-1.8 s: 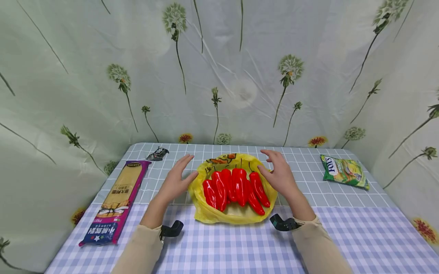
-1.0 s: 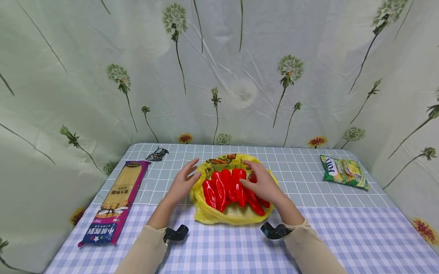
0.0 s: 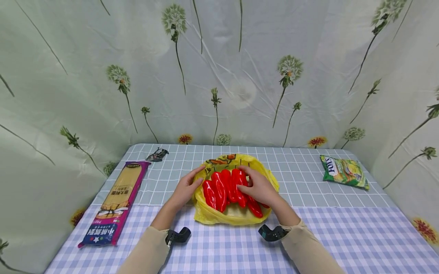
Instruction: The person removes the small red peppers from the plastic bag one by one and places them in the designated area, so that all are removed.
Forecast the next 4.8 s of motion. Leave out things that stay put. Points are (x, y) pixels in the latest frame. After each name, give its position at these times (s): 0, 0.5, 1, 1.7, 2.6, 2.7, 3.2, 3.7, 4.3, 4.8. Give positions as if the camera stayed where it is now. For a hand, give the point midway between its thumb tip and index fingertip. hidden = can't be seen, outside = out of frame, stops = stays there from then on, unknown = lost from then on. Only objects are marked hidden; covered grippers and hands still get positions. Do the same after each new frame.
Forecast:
small red pepper: (241, 186) (240, 186) (247, 179) (266, 167) (278, 167) (279, 167) stops
right hand: (236, 178) (236, 177) (243, 168) (264, 158) (278, 160) (279, 161) (284, 165) stops

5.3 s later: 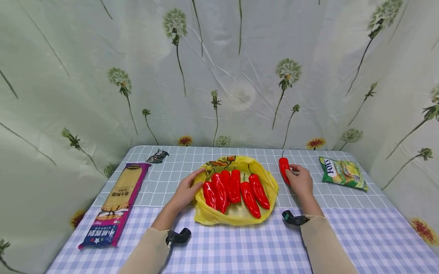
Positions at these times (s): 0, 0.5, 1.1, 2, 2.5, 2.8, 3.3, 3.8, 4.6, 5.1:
right hand: (289, 168) (286, 160) (271, 157) (243, 168) (229, 176) (222, 181) (216, 184) (215, 184) (214, 185) (218, 179)

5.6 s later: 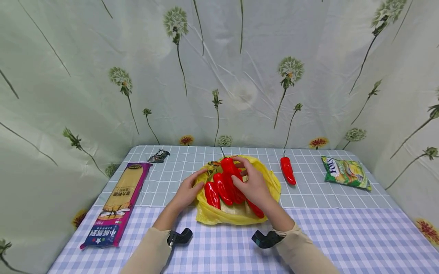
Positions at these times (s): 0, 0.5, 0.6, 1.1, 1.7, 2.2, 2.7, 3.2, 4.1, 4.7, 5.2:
small red pepper: (233, 174) (244, 165) (246, 164) (257, 158) (275, 156) (289, 158) (297, 162) (300, 167) (298, 171) stops
right hand: (230, 168) (242, 161) (244, 160) (253, 160) (272, 155) (288, 156) (298, 159) (301, 164) (299, 169) (296, 169) (297, 163)

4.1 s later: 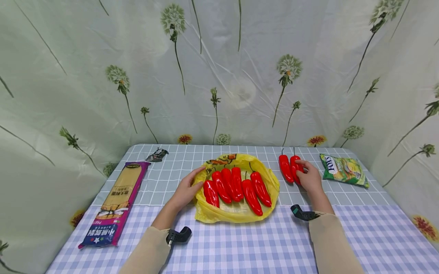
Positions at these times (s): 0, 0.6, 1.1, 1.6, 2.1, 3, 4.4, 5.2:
right hand: (297, 167) (294, 167) (295, 162) (290, 156) (277, 154) (256, 169) (253, 184) (252, 184)

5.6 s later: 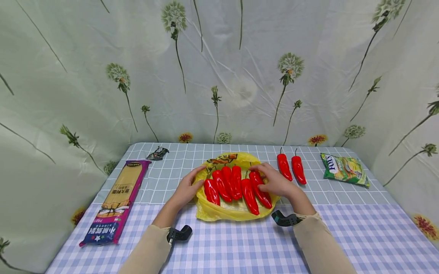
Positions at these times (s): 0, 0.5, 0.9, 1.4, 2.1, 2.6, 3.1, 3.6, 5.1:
small red pepper: (260, 189) (260, 187) (263, 179) (270, 173) (280, 171) (289, 170) (293, 170) (296, 170) (311, 169)
right hand: (252, 181) (251, 180) (256, 167) (264, 162) (275, 159) (285, 158) (291, 158) (293, 157) (313, 158)

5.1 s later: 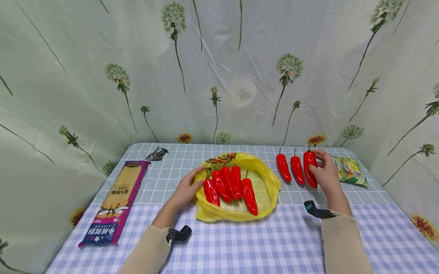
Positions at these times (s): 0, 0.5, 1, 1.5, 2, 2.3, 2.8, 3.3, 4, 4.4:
small red pepper: (310, 169) (311, 171) (307, 172) (305, 172) (301, 170) (299, 169) (298, 169) (300, 164) (302, 166) (303, 168)
right hand: (312, 158) (312, 163) (308, 166) (305, 167) (302, 167) (299, 167) (298, 166) (296, 162) (282, 158) (268, 162)

